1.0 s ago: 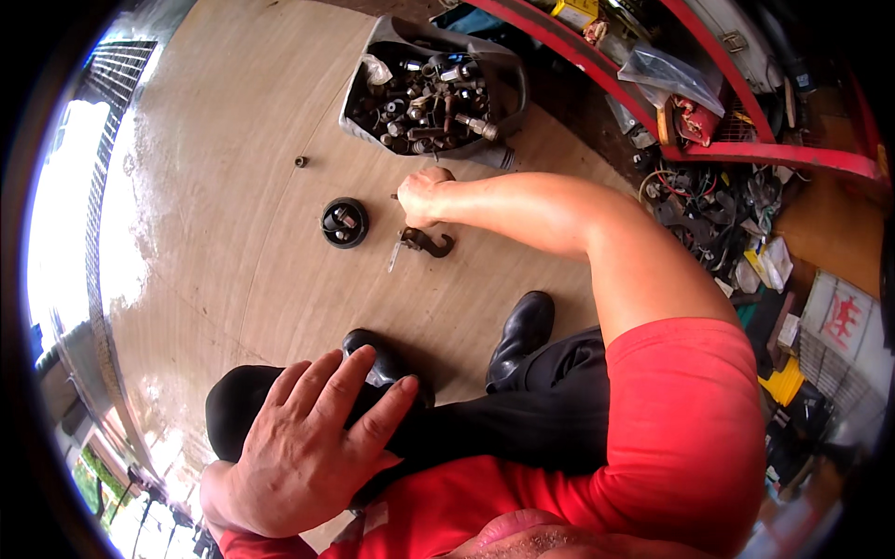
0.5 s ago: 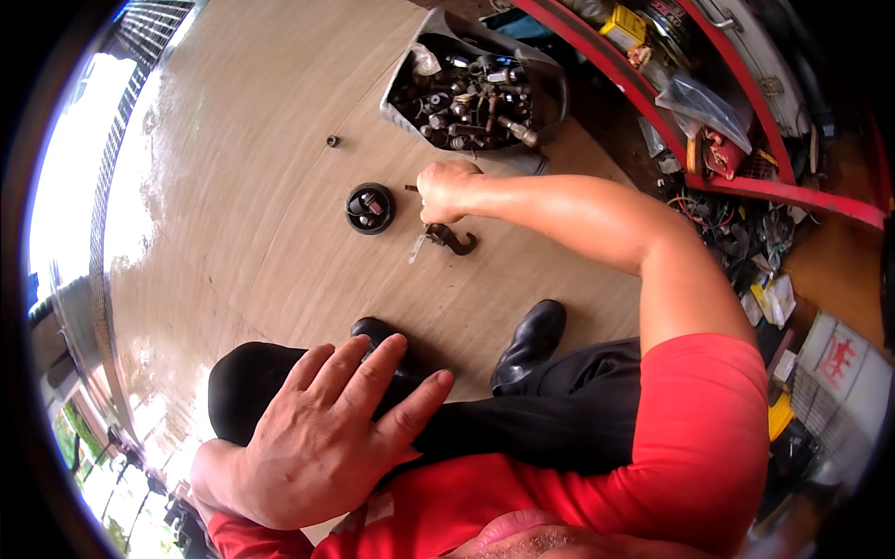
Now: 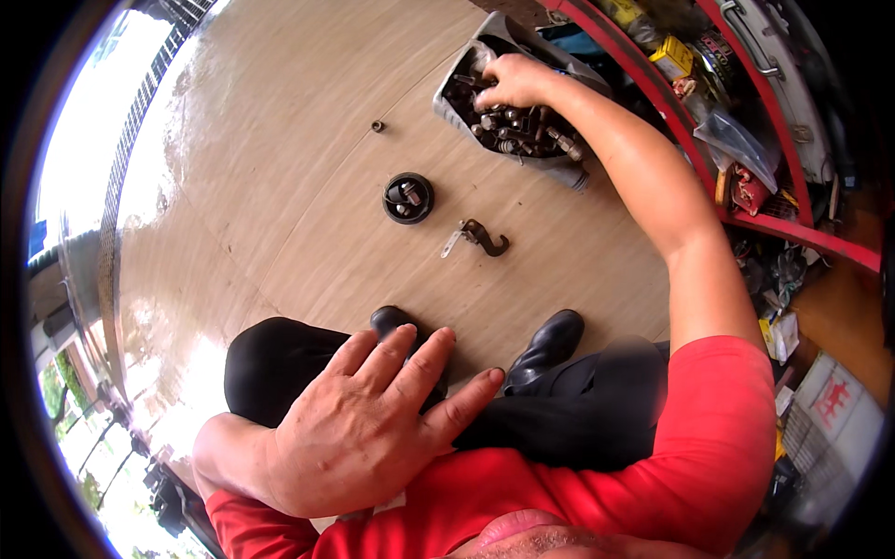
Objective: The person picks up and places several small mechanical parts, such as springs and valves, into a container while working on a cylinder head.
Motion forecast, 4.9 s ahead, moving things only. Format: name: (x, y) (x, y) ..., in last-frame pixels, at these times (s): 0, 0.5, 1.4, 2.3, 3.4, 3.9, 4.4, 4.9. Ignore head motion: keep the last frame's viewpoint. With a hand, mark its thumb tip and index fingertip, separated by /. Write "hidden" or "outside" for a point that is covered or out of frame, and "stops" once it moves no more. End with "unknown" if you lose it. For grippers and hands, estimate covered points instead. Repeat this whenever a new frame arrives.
small metal bushing: (378, 126) (378, 126) (378, 126) (378, 126) hidden (434, 112) hidden hidden
hooked metal bracket with silver tab: (477, 233) (477, 233) (477, 233) (477, 233) (460, 223) (530, 78) stops
small dark bolt-like parts: (466, 137) (484, 78) (486, 72) hidden hidden hidden hidden hidden
left hand: (438, 443)/(485, 378) (439, 433)/(486, 366) (445, 440)/(490, 372) (447, 426)/(497, 375) (459, 414)/(514, 373) (448, 430)/(500, 384) (441, 419)/(490, 369) (445, 412)/(492, 343)
right hand: (483, 99)/(490, 79) (498, 23)/(459, 69) (490, 57)/(469, 74) (382, 134)/(392, 118) (468, 227)/(472, 205) (439, 136)/(459, 106) (423, 210)/(430, 194) (424, 188)/(431, 188)

